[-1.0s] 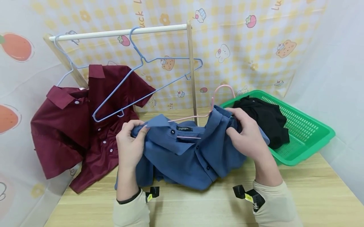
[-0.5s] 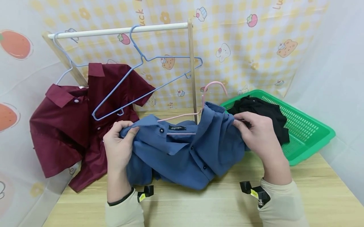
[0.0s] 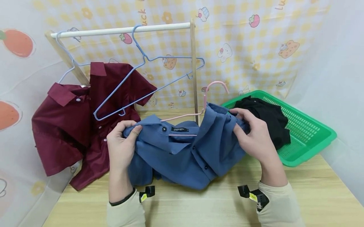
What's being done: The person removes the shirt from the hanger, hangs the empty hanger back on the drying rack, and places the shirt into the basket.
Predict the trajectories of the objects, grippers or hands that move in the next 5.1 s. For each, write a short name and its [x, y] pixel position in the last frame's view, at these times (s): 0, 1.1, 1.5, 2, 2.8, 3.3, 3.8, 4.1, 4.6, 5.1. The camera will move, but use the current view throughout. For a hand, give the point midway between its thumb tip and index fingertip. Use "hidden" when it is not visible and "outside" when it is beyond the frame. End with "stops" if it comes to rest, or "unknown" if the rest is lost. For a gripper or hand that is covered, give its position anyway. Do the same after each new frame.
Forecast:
blue shirt: [188, 151] [187, 148] [193, 150] [193, 163] [194, 161] [196, 160] [193, 165] [185, 169] stops
pink hanger: [200, 122] [229, 118] [227, 115] [204, 129] [191, 127] [151, 124] [112, 107] [124, 104] [121, 101] [121, 102]
left hand: [135, 125] [127, 125] [134, 127] [148, 130] [131, 142] [93, 143] [67, 142] [75, 141] [73, 140] [70, 141]
right hand: [231, 118] [237, 110] [240, 108] [213, 120] [226, 120] [240, 113] [215, 124] [192, 142] [196, 143] [201, 118]

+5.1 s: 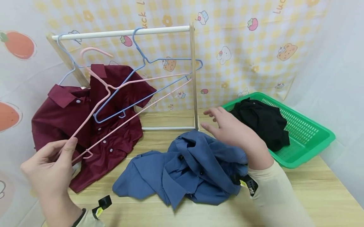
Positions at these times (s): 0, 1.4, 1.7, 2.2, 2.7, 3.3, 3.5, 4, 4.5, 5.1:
pink hanger: [121, 103] [159, 72] [163, 74] stops
left hand: [69, 142] [119, 88] [125, 92] [125, 95] [104, 87] [46, 87] [39, 91] [44, 99] [64, 111] [146, 156]
right hand: [201, 120] [192, 81] [192, 81] [192, 81] [192, 82] [192, 81] [192, 81] [191, 81] [193, 99] [212, 154]

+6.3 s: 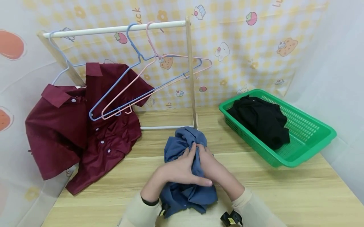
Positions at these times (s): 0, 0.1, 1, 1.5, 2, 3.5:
blue shirt: [188, 170] [185, 167] [190, 172] [192, 175] [199, 166] [288, 107]
left hand: [200, 159] [201, 161] [183, 175] [177, 173] [182, 161] [274, 115]

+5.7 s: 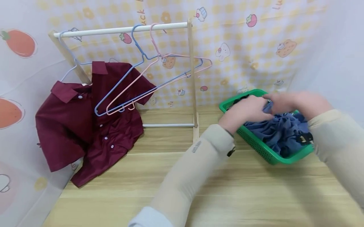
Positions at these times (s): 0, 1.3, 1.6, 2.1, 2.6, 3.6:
maroon shirt: [88, 121] [88, 121] [88, 121] [88, 121] [88, 121] [94, 115]
left hand: [269, 117] [156, 119] [132, 118] [82, 112] [44, 91] [50, 95]
right hand: [261, 103] [201, 108] [197, 95] [193, 87] stops

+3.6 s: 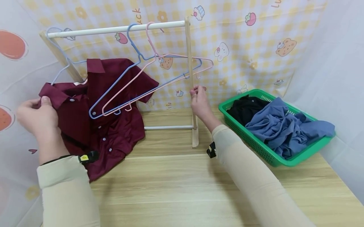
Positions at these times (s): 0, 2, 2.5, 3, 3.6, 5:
maroon shirt: [88, 119] hidden [114, 162] [137, 151] [180, 144] [182, 147]
pale blue hanger: [74, 73] hidden [118, 156] [149, 131] [188, 127] [189, 130]
right hand: [190, 89] [189, 89] [190, 90] [198, 111] [231, 129] [221, 130]

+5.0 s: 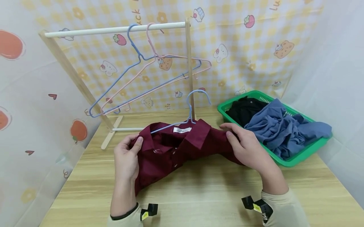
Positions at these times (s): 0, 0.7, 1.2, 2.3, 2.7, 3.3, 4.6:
pale blue hanger: [189, 131] [197, 134] [207, 136] [211, 134] [209, 138] [200, 137] [145, 136]
left hand: [140, 136] [140, 137] [139, 137] [141, 135] [159, 142] [146, 142] [91, 144]
right hand: [221, 130] [210, 130] [206, 134] [213, 132] [211, 136] [213, 136] [225, 131]

